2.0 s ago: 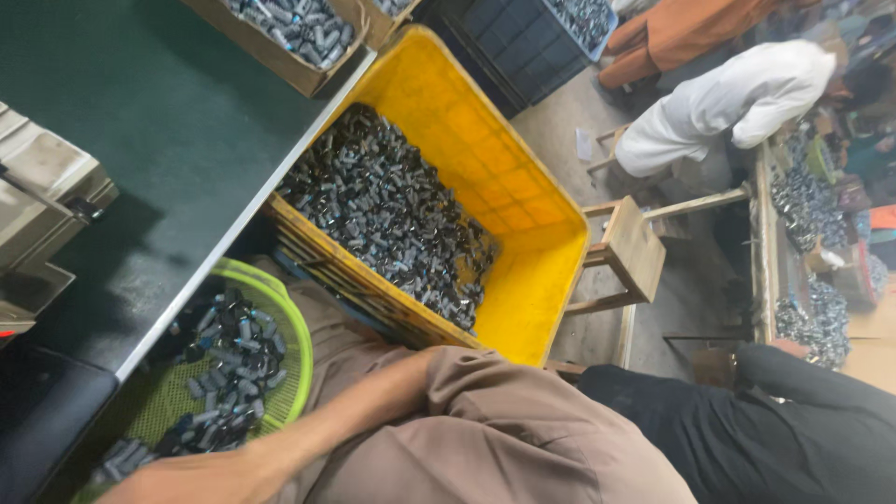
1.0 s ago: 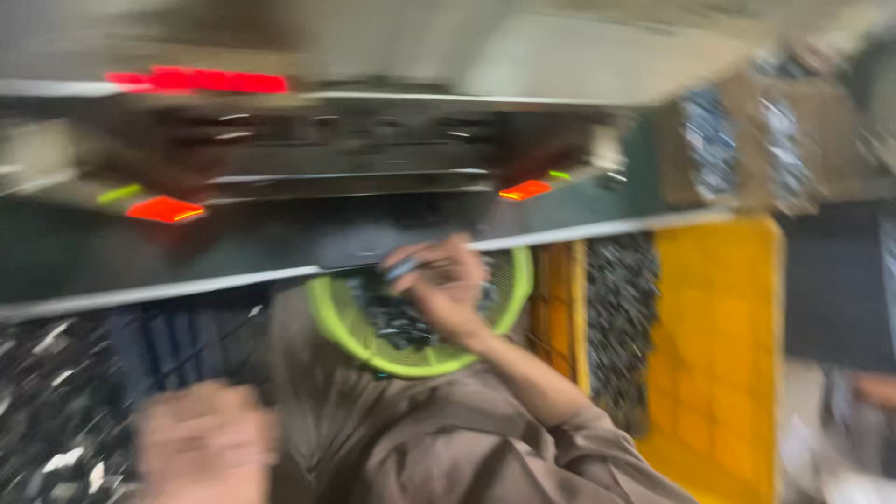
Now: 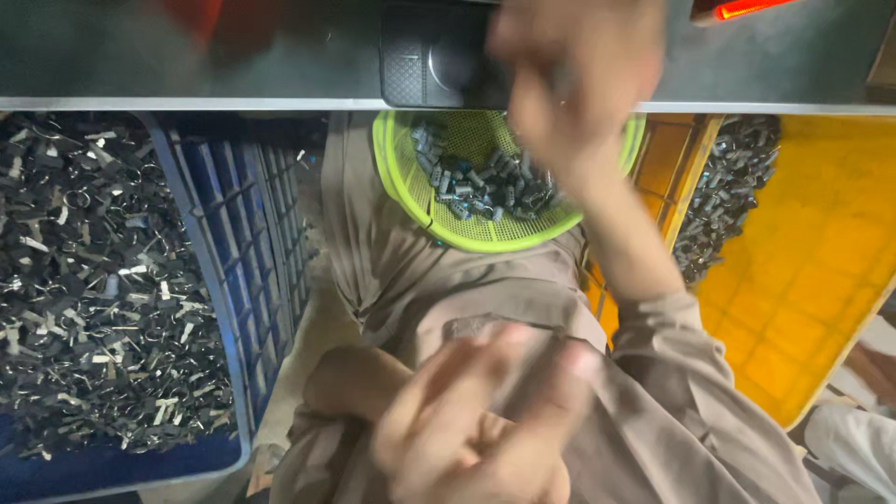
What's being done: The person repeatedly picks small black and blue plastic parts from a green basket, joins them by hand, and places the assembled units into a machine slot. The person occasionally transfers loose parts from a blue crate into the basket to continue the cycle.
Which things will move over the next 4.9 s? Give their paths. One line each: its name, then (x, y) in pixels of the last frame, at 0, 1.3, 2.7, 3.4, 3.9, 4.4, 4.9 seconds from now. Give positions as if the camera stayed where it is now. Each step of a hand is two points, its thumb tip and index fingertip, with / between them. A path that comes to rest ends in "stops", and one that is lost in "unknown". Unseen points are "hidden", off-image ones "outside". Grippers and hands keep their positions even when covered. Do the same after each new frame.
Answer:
left hand: (566, 392)/(570, 344) (482, 212)/(477, 191) (408, 234)/(420, 241) (447, 225)/(444, 211) (496, 196)/(497, 169) (521, 137)/(529, 122) (439, 197)/(451, 166)
right hand: (533, 16)/(529, 20) (508, 204)/(524, 202) unknown

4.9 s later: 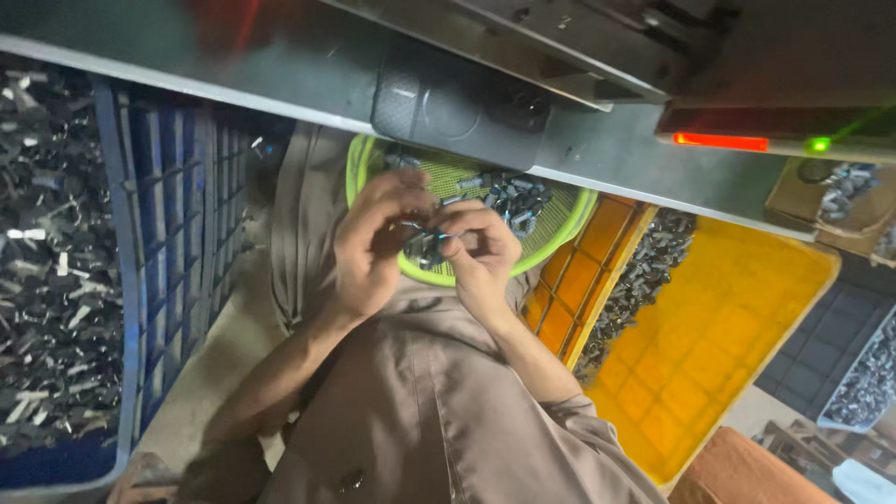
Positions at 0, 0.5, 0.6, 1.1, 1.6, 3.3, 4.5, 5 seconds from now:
small grey-blue plastic part: (438, 235) (458, 225) (476, 209) hidden hidden hidden hidden hidden
left hand: (406, 230)/(425, 205) (437, 236)/(429, 239) (422, 262)/(417, 262) (357, 246)/(382, 258) (331, 245)/(360, 250) (505, 184)/(526, 150) (425, 260)/(438, 258) (367, 226)/(361, 212)
right hand: (443, 235)/(450, 225) (461, 221)/(488, 207) (470, 212)/(490, 194) outside (569, 19)/(583, 43) unknown

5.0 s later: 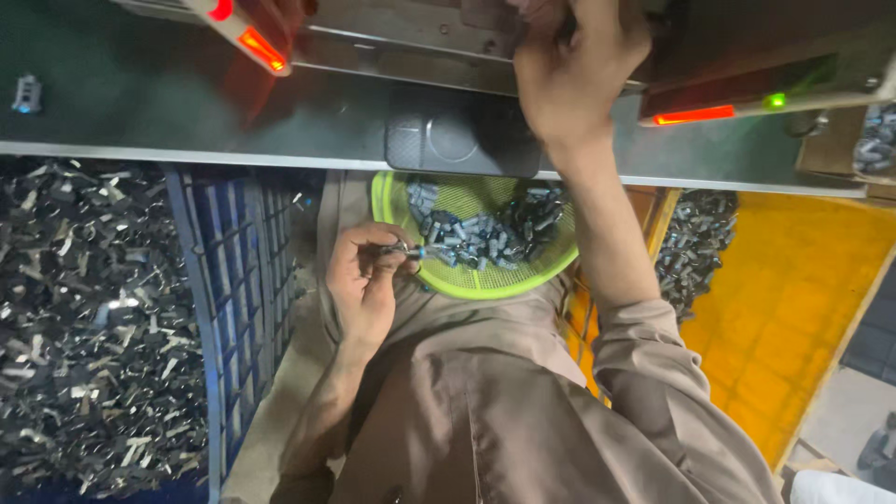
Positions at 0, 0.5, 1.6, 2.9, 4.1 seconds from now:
small grey-blue plastic part: (434, 252) (435, 253) (467, 224) hidden hidden
left hand: (397, 251)/(389, 239) (407, 254)/(399, 238) (230, 357)/(282, 292) (438, 262)/(438, 252) (469, 241)/(467, 223)
right hand: (553, 9)/(543, 4) (523, 45)/(514, 42) (472, 228)/(470, 211) unknown

